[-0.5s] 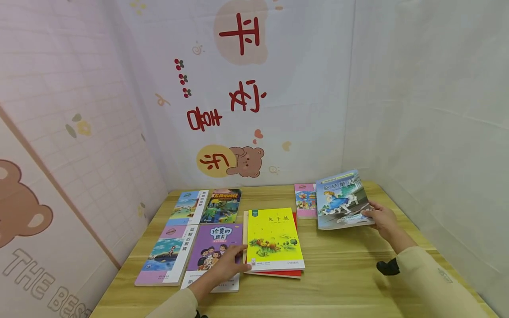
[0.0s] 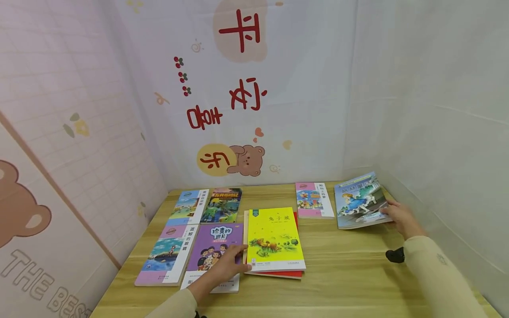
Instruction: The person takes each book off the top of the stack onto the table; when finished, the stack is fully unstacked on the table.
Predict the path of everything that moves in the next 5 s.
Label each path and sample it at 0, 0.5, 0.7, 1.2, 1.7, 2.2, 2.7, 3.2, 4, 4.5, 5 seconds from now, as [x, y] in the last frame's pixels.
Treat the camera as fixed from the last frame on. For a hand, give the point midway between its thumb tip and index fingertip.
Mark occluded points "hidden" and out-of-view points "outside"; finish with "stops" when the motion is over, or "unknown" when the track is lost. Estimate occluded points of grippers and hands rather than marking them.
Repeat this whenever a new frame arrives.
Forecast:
yellow book: [274, 238] [274, 238] [274, 238] [274, 238] [274, 238] [276, 238] [281, 238] [287, 241] [328, 242] [340, 255] [341, 258]

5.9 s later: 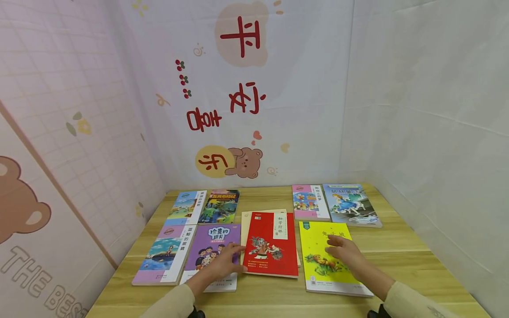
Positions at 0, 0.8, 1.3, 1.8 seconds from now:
right hand: [328, 246] [295, 241] [293, 235] unknown

